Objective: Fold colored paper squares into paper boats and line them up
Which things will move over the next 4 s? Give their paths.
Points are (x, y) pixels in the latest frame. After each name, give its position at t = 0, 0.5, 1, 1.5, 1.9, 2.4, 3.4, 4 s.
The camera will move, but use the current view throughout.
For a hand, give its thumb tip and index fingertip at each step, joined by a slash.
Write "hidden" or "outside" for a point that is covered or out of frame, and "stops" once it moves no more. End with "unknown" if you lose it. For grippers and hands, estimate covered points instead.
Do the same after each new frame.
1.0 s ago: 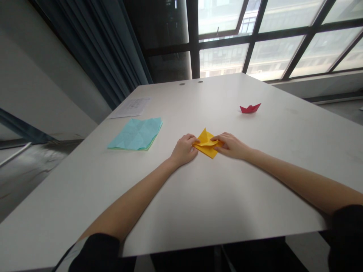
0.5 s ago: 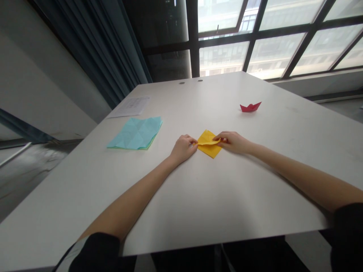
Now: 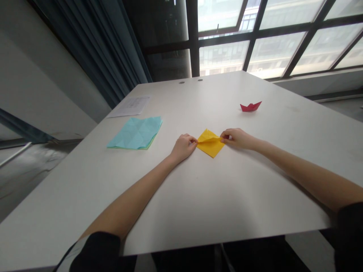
left hand: (196, 143)/(198, 143) (195, 143)/(197, 145) (194, 143)/(200, 142) (199, 143)/(202, 144) (198, 142)/(200, 144) (198, 144)/(202, 145) (200, 148)/(199, 150) (209, 151)/(210, 147)
right hand: (223, 140)/(222, 141) (224, 142)/(221, 144) (226, 142)/(221, 143) (224, 142)/(220, 142) (222, 142)/(220, 143) (223, 143)/(219, 144) (225, 146)/(219, 147) (218, 148)/(212, 146)

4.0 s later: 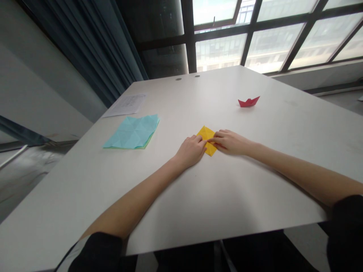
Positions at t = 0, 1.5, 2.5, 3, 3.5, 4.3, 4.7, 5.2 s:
left hand: (206, 148)/(206, 144) (212, 155)/(195, 148) (190, 139)/(195, 136) (194, 144)/(201, 142) (199, 148)/(203, 146) (199, 149)/(204, 149) (201, 149)/(204, 150) (204, 151)/(205, 151)
right hand: (215, 145)/(208, 143) (214, 147)/(211, 144) (213, 153)/(208, 152) (213, 153)/(209, 151) (214, 153)/(208, 150) (214, 155)/(207, 157) stops

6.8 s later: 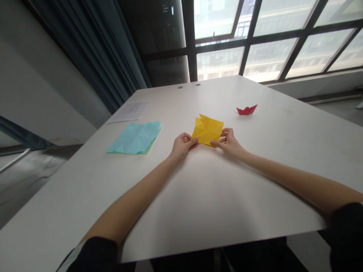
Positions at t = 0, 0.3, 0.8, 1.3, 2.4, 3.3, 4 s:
yellow origami paper: (208, 131) (207, 128) (206, 144) (208, 146) (207, 149) (205, 149) (204, 149)
left hand: (200, 138)/(190, 140) (199, 138)/(191, 140) (194, 140)/(192, 142) (197, 149)/(196, 146) (193, 149)/(199, 149) (206, 154)/(205, 152) (200, 150)/(194, 146)
right hand: (212, 143)/(220, 133) (214, 138)/(217, 133) (214, 151)/(210, 149) (216, 146)/(213, 139) (221, 146)/(215, 147) (213, 151)/(208, 149) (215, 152)/(206, 151)

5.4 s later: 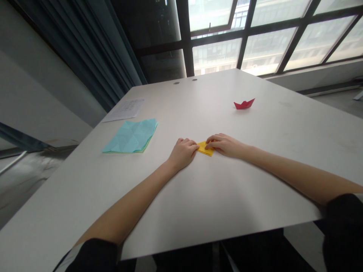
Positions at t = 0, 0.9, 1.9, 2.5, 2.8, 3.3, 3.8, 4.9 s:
yellow origami paper: (205, 148) (204, 148) (201, 145) (202, 137) (203, 139) (203, 143) stops
left hand: (196, 149)/(199, 149) (196, 150)/(202, 144) (194, 146)/(191, 148) (203, 146)/(195, 143) (204, 140)/(199, 142) (204, 142)/(197, 135) (204, 142)/(198, 136) (197, 147)/(197, 135)
right hand: (213, 147)/(206, 149) (213, 158)/(208, 160) (212, 156)/(206, 157) (208, 141)/(202, 139) (206, 141)/(201, 136) (203, 148)/(198, 138) (206, 147)/(199, 137) (211, 141)/(201, 133)

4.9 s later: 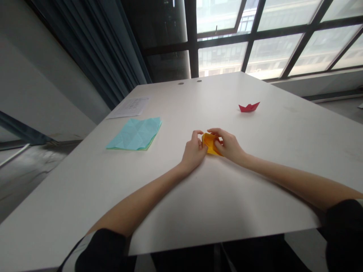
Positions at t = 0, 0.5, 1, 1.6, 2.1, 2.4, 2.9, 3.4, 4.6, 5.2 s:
yellow origami paper: (211, 144) (212, 147) (211, 144) (201, 141) (201, 140) (201, 141) (200, 139) (208, 143) (207, 152) (208, 150)
left hand: (204, 147)/(204, 136) (205, 148)/(203, 137) (201, 146)/(206, 139) (202, 141)/(200, 134) (204, 140)/(202, 134) (199, 140)/(200, 135) (194, 137)/(197, 134) (199, 143)/(206, 135) (204, 152)/(208, 146) (199, 145)/(205, 140)
right hand: (218, 142)/(208, 134) (217, 143)/(208, 139) (216, 141)/(212, 134) (213, 138)/(212, 134) (213, 139)/(211, 137) (213, 139)/(209, 137) (211, 142)/(211, 138) (217, 140)/(213, 136) (215, 149)/(211, 145) (214, 141)/(212, 139)

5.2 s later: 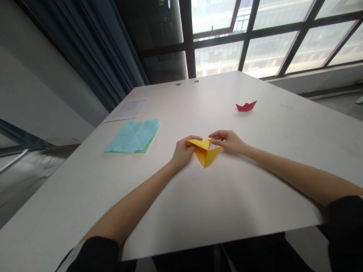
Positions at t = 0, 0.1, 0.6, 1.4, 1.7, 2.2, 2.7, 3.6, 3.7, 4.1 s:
left hand: (196, 146)/(202, 141) (197, 146)/(202, 141) (194, 146)/(201, 140) (207, 157)/(208, 150) (209, 158)/(208, 148) (204, 154)/(208, 151) (203, 152)/(203, 153) (200, 150)/(202, 148) stops
right hand: (211, 142)/(208, 139) (211, 142)/(208, 139) (214, 137)/(211, 135) (220, 144)/(212, 148) (216, 146)/(212, 147) (212, 149)/(205, 142) (214, 144)/(208, 141) (213, 150)/(208, 146) (213, 150)/(209, 146) (213, 145)/(210, 145)

